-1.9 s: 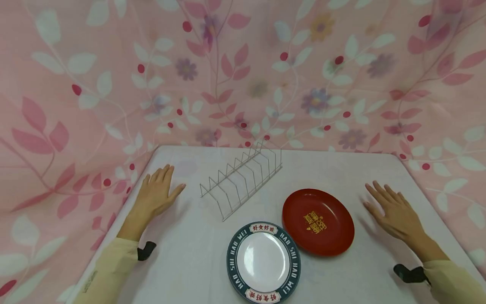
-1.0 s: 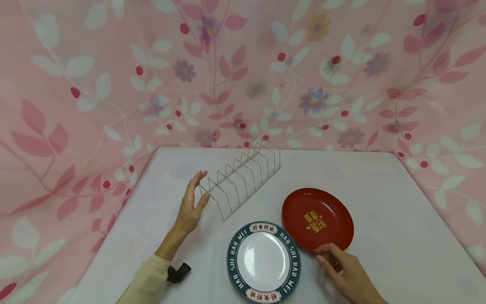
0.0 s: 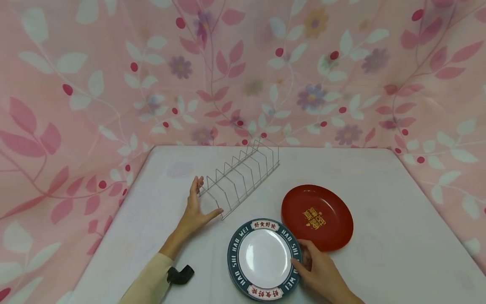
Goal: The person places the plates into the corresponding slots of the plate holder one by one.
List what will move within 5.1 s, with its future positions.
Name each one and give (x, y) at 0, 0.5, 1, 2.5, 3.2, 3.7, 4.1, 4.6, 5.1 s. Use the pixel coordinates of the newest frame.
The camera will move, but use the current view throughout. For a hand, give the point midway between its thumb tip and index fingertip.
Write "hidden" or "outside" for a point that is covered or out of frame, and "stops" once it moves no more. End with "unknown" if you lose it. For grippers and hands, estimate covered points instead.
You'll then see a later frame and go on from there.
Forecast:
white plate with dark teal lettered rim: (265, 258) (272, 256) (277, 252) (260, 160) (242, 162) (234, 169) stops
right hand: (291, 256) (298, 242) (300, 234) (277, 145) (253, 151) (245, 161) (242, 164) (255, 170) (296, 233)

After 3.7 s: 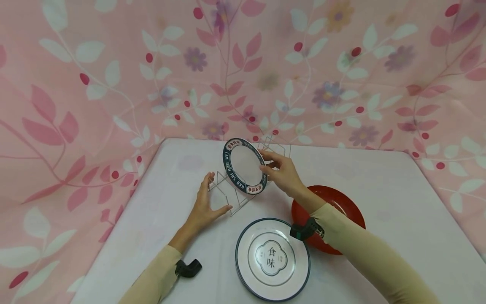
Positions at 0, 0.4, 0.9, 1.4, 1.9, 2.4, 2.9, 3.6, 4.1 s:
white blue-rimmed plate with black characters: (272, 258) (272, 258) (272, 258) (272, 258) (272, 258) (276, 257) (286, 254) (284, 252) (293, 238)
right hand: (257, 159) (254, 161) (267, 168) (307, 234) (304, 253) (303, 251) (309, 236) (308, 236) (317, 226)

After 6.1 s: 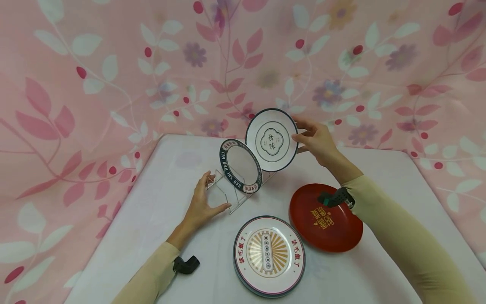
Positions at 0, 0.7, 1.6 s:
white blue-rimmed plate with black characters: (272, 140) (254, 149) (252, 157)
right hand: (290, 126) (266, 137) (260, 149)

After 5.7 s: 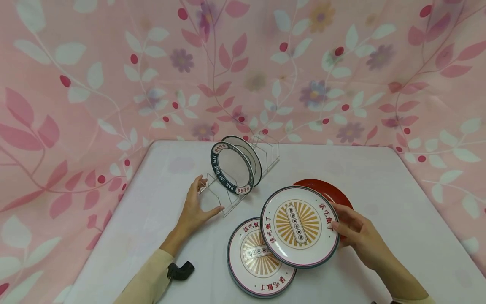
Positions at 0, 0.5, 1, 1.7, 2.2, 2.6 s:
white plate with orange sunburst: (298, 225) (303, 215) (302, 149) (270, 135) (255, 143) (250, 153)
right hand: (327, 216) (333, 204) (330, 138) (288, 120) (267, 132) (258, 142)

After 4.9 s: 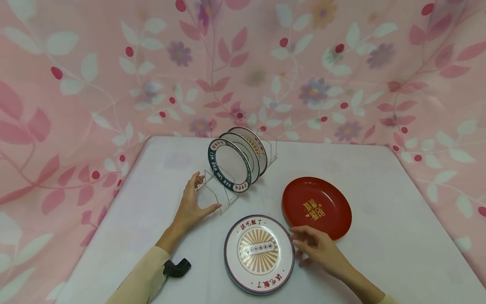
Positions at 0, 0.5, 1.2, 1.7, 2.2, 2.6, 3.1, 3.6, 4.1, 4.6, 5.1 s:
white plate with orange sunburst: (259, 253) (259, 253) (259, 253) (260, 253) (266, 255) (280, 250) (288, 221) (295, 201) (299, 157) (291, 124) (272, 130)
right hand: (290, 238) (288, 245) (286, 247) (285, 247) (292, 245) (305, 234) (316, 211) (325, 190) (329, 146) (316, 112) (291, 116)

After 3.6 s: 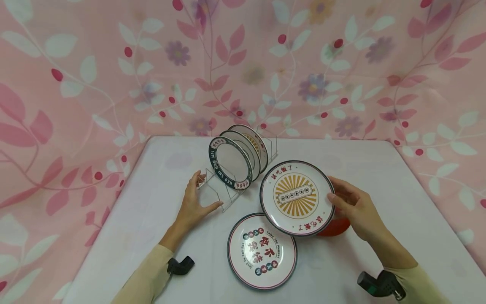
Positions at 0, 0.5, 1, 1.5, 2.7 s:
white plate with orange sunburst: (297, 198) (300, 154) (291, 120) (273, 128) (255, 142)
right hand: (326, 186) (330, 142) (316, 108) (291, 113) (265, 132)

